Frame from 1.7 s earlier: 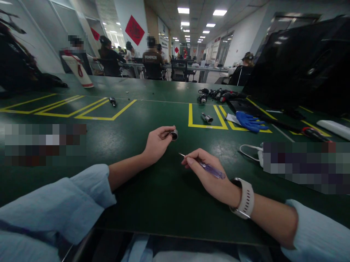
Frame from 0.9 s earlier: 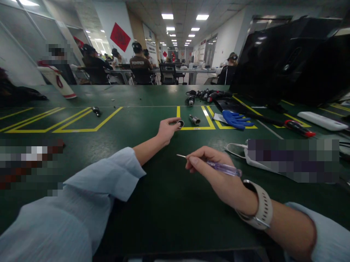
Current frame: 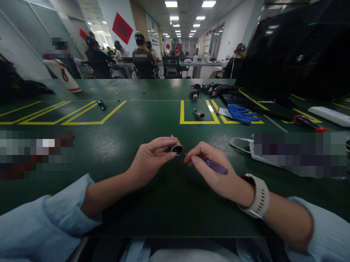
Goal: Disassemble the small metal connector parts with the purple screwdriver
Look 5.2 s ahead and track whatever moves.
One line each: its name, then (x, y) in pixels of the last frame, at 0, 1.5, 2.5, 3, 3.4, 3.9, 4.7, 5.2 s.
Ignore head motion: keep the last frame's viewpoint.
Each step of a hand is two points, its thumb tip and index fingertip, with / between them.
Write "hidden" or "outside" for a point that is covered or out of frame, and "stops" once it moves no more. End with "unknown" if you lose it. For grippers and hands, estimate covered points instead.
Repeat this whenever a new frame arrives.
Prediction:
purple screwdriver: (210, 164) (202, 167) (201, 170) stops
left hand: (177, 157)/(179, 142) (177, 150)/(179, 143) (178, 152)/(179, 145) stops
right hand: (193, 159)/(188, 162) (187, 161)/(182, 162) (186, 163)/(181, 165) (186, 165)/(180, 166) (186, 164)/(181, 166) stops

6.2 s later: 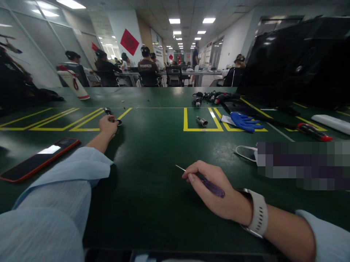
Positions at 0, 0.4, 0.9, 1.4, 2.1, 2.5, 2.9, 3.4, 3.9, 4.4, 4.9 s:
purple screwdriver: (205, 183) (206, 184) (224, 190) (228, 176) (208, 166) (207, 168) (210, 171) (212, 171) (209, 179) (202, 195) (203, 198)
small cylindrical metal connector: (202, 122) (202, 122) (195, 135) (186, 151) (174, 162) (175, 162) (172, 155) (173, 159) (172, 162) (171, 166) (172, 167)
left hand: (118, 119)/(115, 124) (140, 116)/(135, 105) (208, 124)/(210, 119) (189, 154)/(188, 144) (176, 172)/(186, 165) (176, 171)/(184, 167) (172, 157)/(174, 148) (173, 161)/(176, 150) (176, 167)/(178, 154) (177, 169)/(177, 161) (177, 170)/(177, 163)
right hand: (191, 178)/(185, 180) (192, 180)/(185, 182) (206, 182)/(197, 181) (211, 168)/(204, 167) (194, 161)/(190, 165) (195, 163)/(192, 168) (194, 163)/(195, 180) (192, 166)/(197, 185) (193, 170)/(187, 178) (186, 185)/(181, 191) (186, 187)/(181, 194)

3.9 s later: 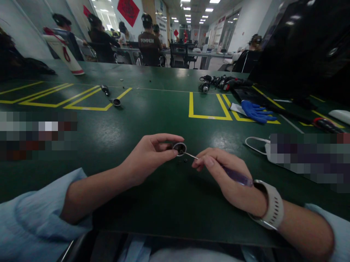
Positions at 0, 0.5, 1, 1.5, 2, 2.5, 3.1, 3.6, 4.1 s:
purple screwdriver: (223, 171) (214, 188) (215, 191) (218, 157) (217, 169) (224, 159) (214, 176) (213, 185) (212, 186)
left hand: (182, 154)/(184, 140) (183, 157)/(184, 148) (183, 157)/(184, 150) (180, 147)/(179, 139) (182, 151)/(181, 142) (181, 150)/(183, 140) (185, 152)/(187, 143) (183, 152)/(188, 145) (184, 154)/(188, 143)
right hand: (204, 159)/(196, 168) (195, 175)/(189, 181) (195, 177)/(188, 184) (198, 147)/(198, 163) (194, 160)/(201, 179) (206, 148)/(199, 160) (195, 165)/(189, 170) (193, 172)/(187, 176) (193, 170)/(188, 176)

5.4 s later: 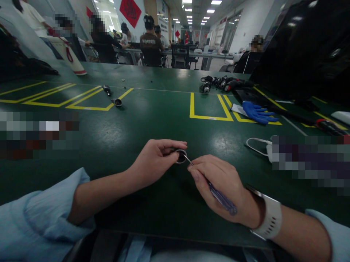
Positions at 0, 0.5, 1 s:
purple screwdriver: (213, 189) (213, 189) (221, 189)
right hand: (193, 175)/(189, 179) (192, 174)/(187, 180) (199, 173)/(191, 178)

